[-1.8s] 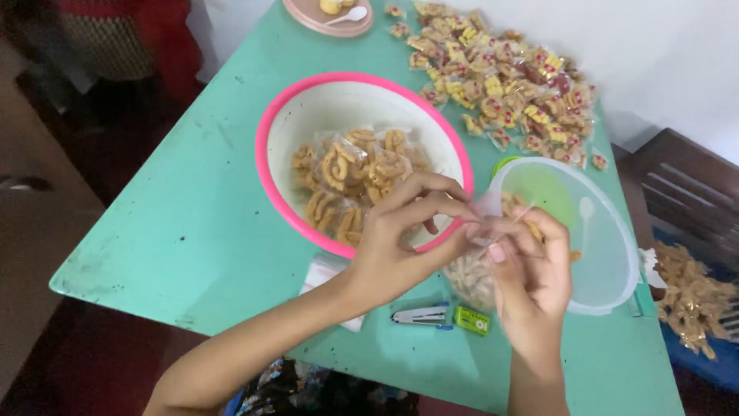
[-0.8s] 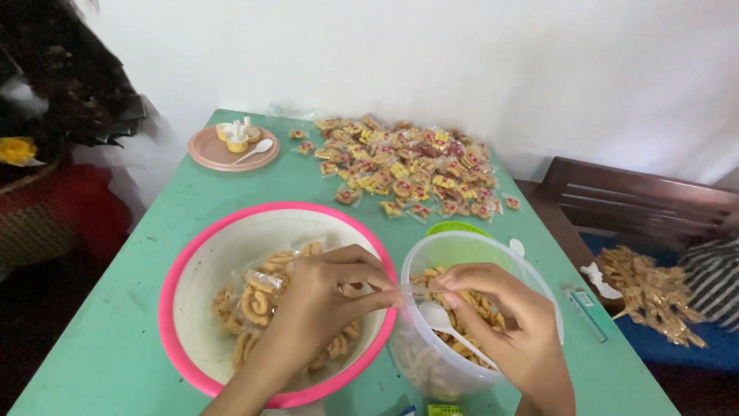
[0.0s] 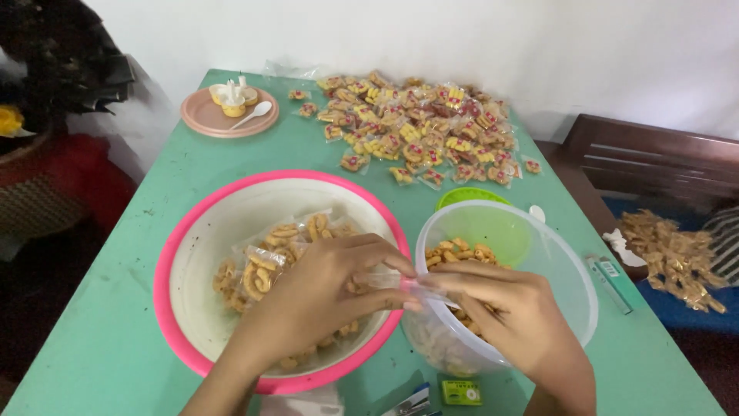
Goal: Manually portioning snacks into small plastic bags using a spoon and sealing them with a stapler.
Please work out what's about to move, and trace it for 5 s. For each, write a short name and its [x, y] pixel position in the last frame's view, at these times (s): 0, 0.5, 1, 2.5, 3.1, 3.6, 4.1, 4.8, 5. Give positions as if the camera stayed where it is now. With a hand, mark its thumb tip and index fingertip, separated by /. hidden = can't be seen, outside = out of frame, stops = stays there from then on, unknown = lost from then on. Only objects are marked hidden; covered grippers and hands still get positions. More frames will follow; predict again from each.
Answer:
small clear plastic bag: [410, 289] [409, 286] [410, 292] [409, 310] [415, 305] [415, 303] [413, 304] [408, 308] [408, 308]
white plastic spoon: [448, 300] [448, 300] [448, 300] [448, 300] [482, 287] [471, 271] [473, 281] [476, 286] [469, 290]
left hand: [421, 306]/[421, 281] [394, 285]/[428, 265] [399, 305]/[432, 263] [405, 328]/[424, 287] [412, 324]/[428, 286] [414, 322]/[427, 260] [411, 322]/[428, 259] [406, 327]/[424, 262] [405, 325]/[429, 263]
right hand: [454, 292]/[426, 286] [475, 286]/[428, 290] [431, 310]/[427, 282] [500, 324]/[491, 299] [504, 291]/[494, 279] [494, 271]/[470, 263] [493, 277]/[472, 275] [499, 277]/[483, 274] [487, 280]/[466, 283]

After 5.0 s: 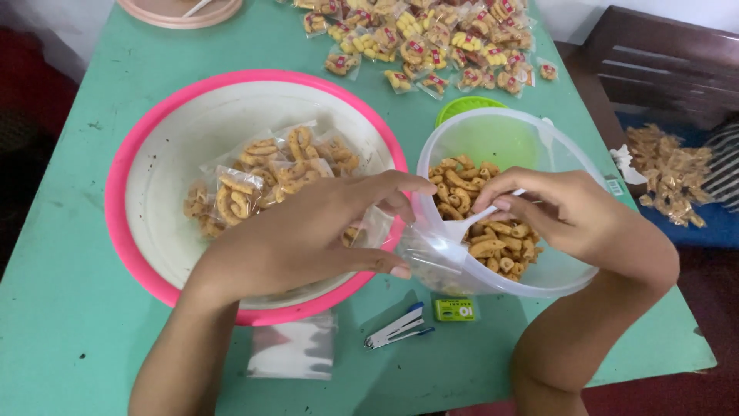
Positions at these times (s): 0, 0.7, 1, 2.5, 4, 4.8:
small clear plastic bag: [411, 240] [409, 239] [415, 239] [412, 226] [421, 194] [414, 203]
white plastic spoon: [479, 216] [480, 214] [501, 209] [538, 188] [483, 181] [475, 194]
curved macaroni snack piece: hidden hidden [462, 229] [484, 210] [416, 206] [411, 216]
left hand: [409, 261]/[437, 186] [406, 262]/[432, 186] [408, 268]/[433, 194] [394, 215]/[417, 212] [404, 224]/[416, 209] [417, 233]/[380, 243]
right hand: [500, 204]/[473, 208] [506, 205]/[474, 208] [544, 189]/[514, 191] [608, 162]/[593, 151] [607, 192]/[573, 214] [591, 195]/[567, 207]

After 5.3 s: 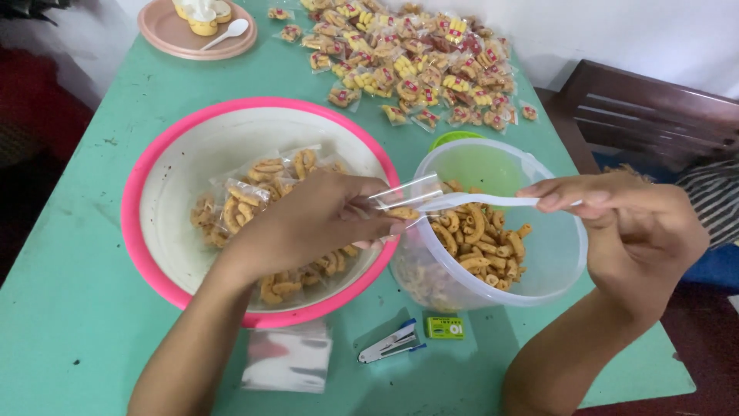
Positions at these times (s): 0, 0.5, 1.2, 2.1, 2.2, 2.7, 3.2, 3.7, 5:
small clear plastic bag: [406, 202] [413, 210] [412, 213] [418, 213] [424, 205] [415, 212] [415, 214] [413, 211] [399, 211]
white plastic spoon: [485, 200] [476, 209] [488, 211] [462, 207] [481, 194] [475, 208] [472, 210] [470, 202] [532, 169]
curved macaroni snack piece: [402, 213] [402, 221] [394, 220] [412, 222] [408, 216] [402, 221] [393, 211] [387, 210] [365, 218]
left hand: [402, 228]/[407, 225] [413, 236]/[403, 240] [403, 231]/[399, 236] [421, 237]/[425, 230] [411, 227]/[422, 219] [413, 233]/[415, 228] [411, 236]/[408, 236] [412, 226]/[407, 237] [400, 236]/[407, 228]
right hand: [586, 194]/[588, 199] [562, 206]/[552, 207] [572, 204]/[570, 208] [549, 191]/[534, 202] [578, 192]/[575, 198] [555, 193]/[543, 200] [550, 194]/[540, 200] [556, 200]/[534, 217] [601, 171]/[575, 181]

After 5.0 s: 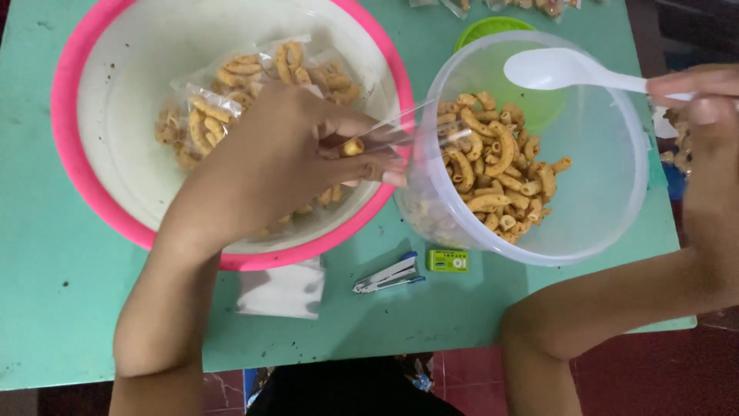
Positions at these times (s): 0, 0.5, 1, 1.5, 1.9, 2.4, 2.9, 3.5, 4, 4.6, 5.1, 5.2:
small clear plastic bag: [398, 139] [383, 145] [403, 142] [401, 143] [400, 138] [399, 146] [405, 170] [406, 190] [405, 176] [402, 160] [398, 180] [397, 181]
white plastic spoon: [600, 76] [510, 116] [601, 118] [556, 137] [551, 142] [506, 150] [501, 160] [508, 141] [508, 155] [551, 119] [560, 126] [552, 130]
curved macaroni snack piece: [352, 147] [352, 146] [364, 144] [365, 144] [361, 140] [360, 147] [370, 165] [371, 187] [360, 177] [360, 165] [360, 183] [361, 185]
curved macaroni snack piece: hidden hidden [490, 137] [490, 137] [499, 134] [475, 155] [461, 159] [460, 151] [470, 141] [484, 127] [484, 142] [479, 148]
left hand: [397, 175]/[408, 161] [379, 169]/[413, 125] [401, 169]/[426, 131] [401, 168]/[423, 132] [396, 162]/[417, 130] [395, 167]/[419, 135] [391, 178]/[400, 171] [395, 202]/[369, 210] [387, 186]/[382, 186] [386, 190]/[386, 189] [379, 211]/[383, 209] [388, 228]/[387, 208]
right hand: [714, 86]/[661, 98] [583, 127]/[523, 113] [666, 104]/[637, 79] [602, 121]/[574, 100] [594, 135]/[578, 92] [539, 145]/[520, 119] [547, 148]/[519, 124] [559, 132]/[536, 122] [559, 144]/[539, 119] [619, 106]/[614, 83] [643, 101]/[629, 102] [634, 108]/[642, 100]

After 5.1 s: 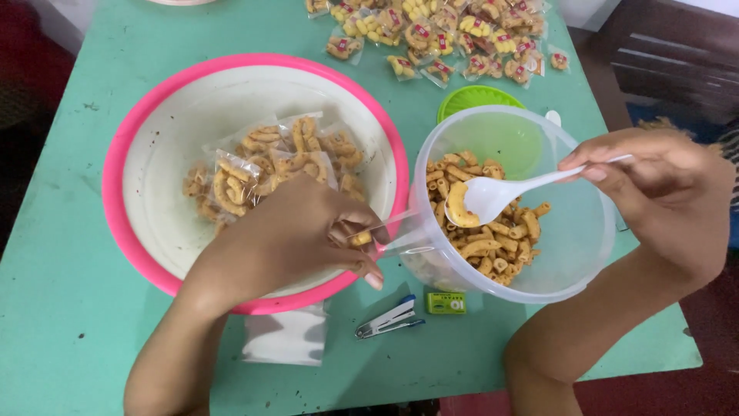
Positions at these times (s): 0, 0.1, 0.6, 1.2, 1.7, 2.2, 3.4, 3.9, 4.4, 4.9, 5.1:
small clear plastic bag: [393, 235] [392, 235] [394, 236] [392, 227] [391, 210] [409, 209] [414, 208] [416, 208] [406, 210] [419, 210] [416, 205]
white plastic spoon: [529, 184] [522, 187] [506, 195] [475, 200] [454, 190] [487, 194] [506, 208] [500, 204] [511, 207] [496, 201] [499, 197]
curved macaroni snack piece: [360, 238] [361, 240] [361, 239] [367, 230] [369, 209] [373, 206] [382, 200] stops
curved macaroni snack piece: [457, 206] [453, 211] [437, 226] [423, 216] [390, 221] [404, 224] [412, 229] [414, 232] [407, 229] [400, 208] [394, 211]
left hand: [378, 262]/[381, 260] [385, 277]/[385, 259] [384, 269]/[381, 269] [391, 264]/[394, 246] [399, 234]/[367, 241] [404, 242]/[406, 223] [392, 222]/[415, 201] [402, 228]/[412, 218] [397, 226]/[408, 211] [403, 241]/[425, 182] [407, 221]/[418, 203]
right hand: [592, 163]/[582, 164] [585, 169]/[590, 163] [566, 180]/[566, 165] [553, 183]/[538, 176] [561, 181]/[516, 198] [602, 184]/[604, 202] [607, 211]/[640, 218] [610, 193]/[623, 218] [609, 213]/[630, 206] [605, 187]/[619, 208] [598, 181]/[617, 202]

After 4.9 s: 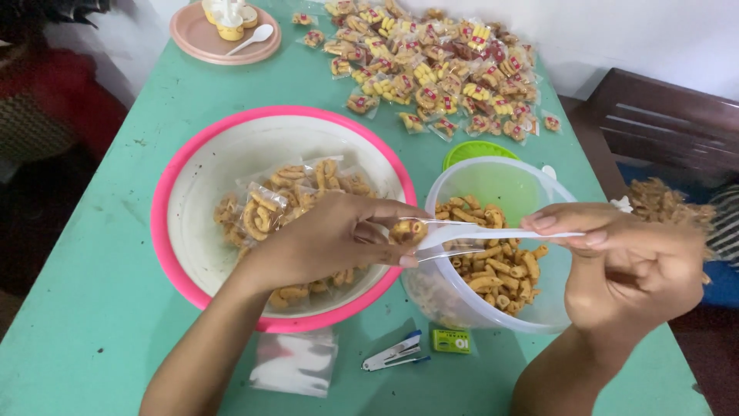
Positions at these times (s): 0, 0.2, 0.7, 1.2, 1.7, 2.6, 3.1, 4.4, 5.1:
small clear plastic bag: [430, 239] [427, 234] [420, 229] [412, 221] [416, 219] [428, 219] [422, 209] [416, 211] [414, 215]
white plastic spoon: [494, 233] [497, 231] [507, 225] [504, 215] [507, 209] [495, 216] [499, 209] [565, 203] [520, 206]
left hand: [416, 263]/[434, 217] [420, 247]/[428, 233] [413, 226]/[404, 244] [411, 216]/[415, 231] [407, 222]/[430, 209] [410, 222]/[432, 201] [416, 214]/[435, 207] [404, 207]/[415, 207] [406, 217]/[418, 211]
right hand: [582, 223]/[595, 241] [577, 219]/[594, 236] [590, 224]/[619, 216] [582, 216]/[610, 205] [585, 214]/[616, 201] [549, 228]/[573, 214] [579, 228]/[619, 225] [651, 210]/[727, 199] [553, 200]/[556, 182]

